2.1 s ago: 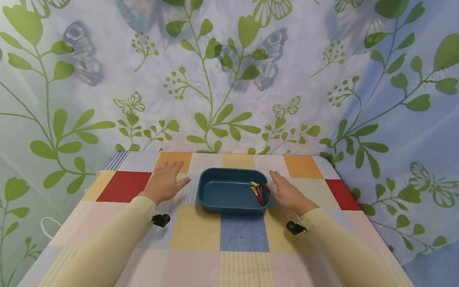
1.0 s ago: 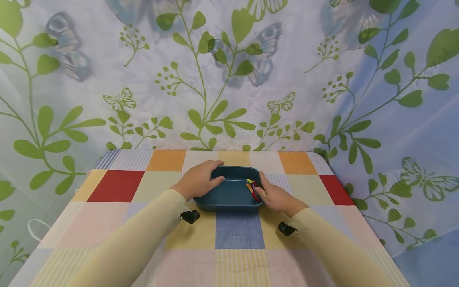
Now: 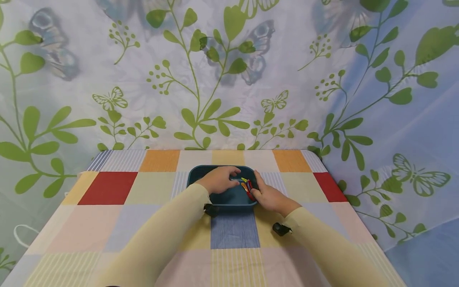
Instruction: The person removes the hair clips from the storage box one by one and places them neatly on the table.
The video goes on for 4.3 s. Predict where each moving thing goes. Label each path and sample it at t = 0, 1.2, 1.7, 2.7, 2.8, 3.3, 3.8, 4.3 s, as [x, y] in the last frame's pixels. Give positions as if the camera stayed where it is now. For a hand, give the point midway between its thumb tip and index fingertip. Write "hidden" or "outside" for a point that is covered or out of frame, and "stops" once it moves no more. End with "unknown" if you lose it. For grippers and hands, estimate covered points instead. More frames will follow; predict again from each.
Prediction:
left hand: [244, 179] [249, 181] [250, 186] [248, 190] [248, 191] [247, 192] [245, 189] [243, 189]

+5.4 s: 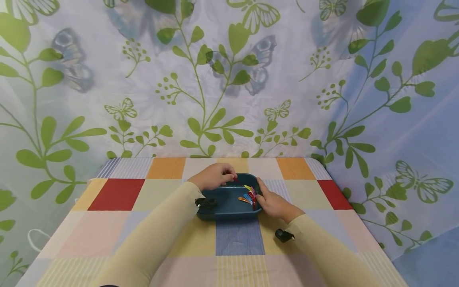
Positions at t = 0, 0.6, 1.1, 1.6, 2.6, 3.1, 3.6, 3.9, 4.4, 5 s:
red hair clip: [235, 179] [215, 172] [191, 173] [168, 178] [145, 187] [141, 191] stops
left hand: [238, 178] [218, 167] [193, 168] [173, 173] [149, 189] [145, 192] stops

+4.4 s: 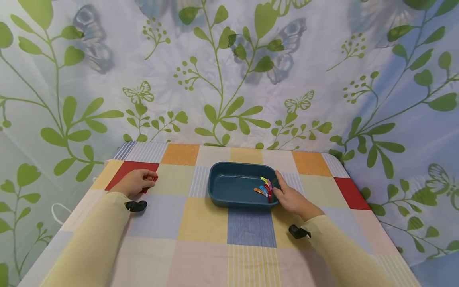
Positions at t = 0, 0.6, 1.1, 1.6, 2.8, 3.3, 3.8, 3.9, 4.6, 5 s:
left hand: [158, 181] [158, 181] [158, 181] [172, 167] [265, 179] [268, 185] [270, 191] [269, 192] [266, 190] [266, 188]

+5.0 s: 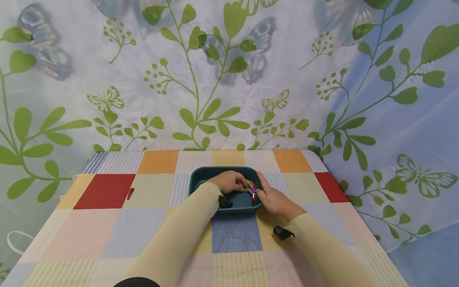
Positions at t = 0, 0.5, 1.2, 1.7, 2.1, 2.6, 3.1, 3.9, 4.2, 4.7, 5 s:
orange hair clip: [244, 188] [243, 187] [244, 181] [238, 172] [224, 169] [200, 169] [176, 171] [139, 178] [136, 183] [135, 188] [137, 189]
left hand: [248, 190] [247, 188] [246, 183] [241, 172] [227, 166] [201, 167] [181, 168] [143, 179] [141, 186] [140, 191] [140, 191]

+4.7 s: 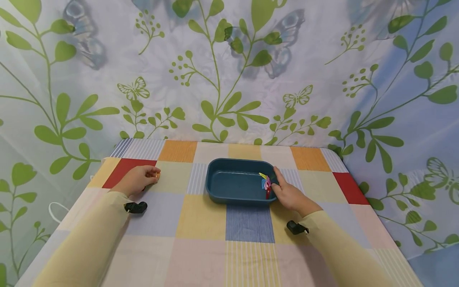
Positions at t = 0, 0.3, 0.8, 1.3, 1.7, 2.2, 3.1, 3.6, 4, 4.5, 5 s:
left hand: [161, 178] [161, 178] [165, 180] [163, 180] [160, 179] [160, 179] [194, 160] [235, 162] [250, 164] [263, 171] [271, 178]

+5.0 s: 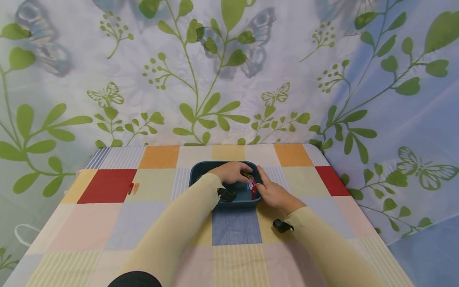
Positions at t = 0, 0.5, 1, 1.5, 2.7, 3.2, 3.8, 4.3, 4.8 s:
blue hair clip: [249, 184] [249, 184] [249, 184] [249, 186] [249, 183] [250, 184] [250, 184] [250, 180] [245, 169]

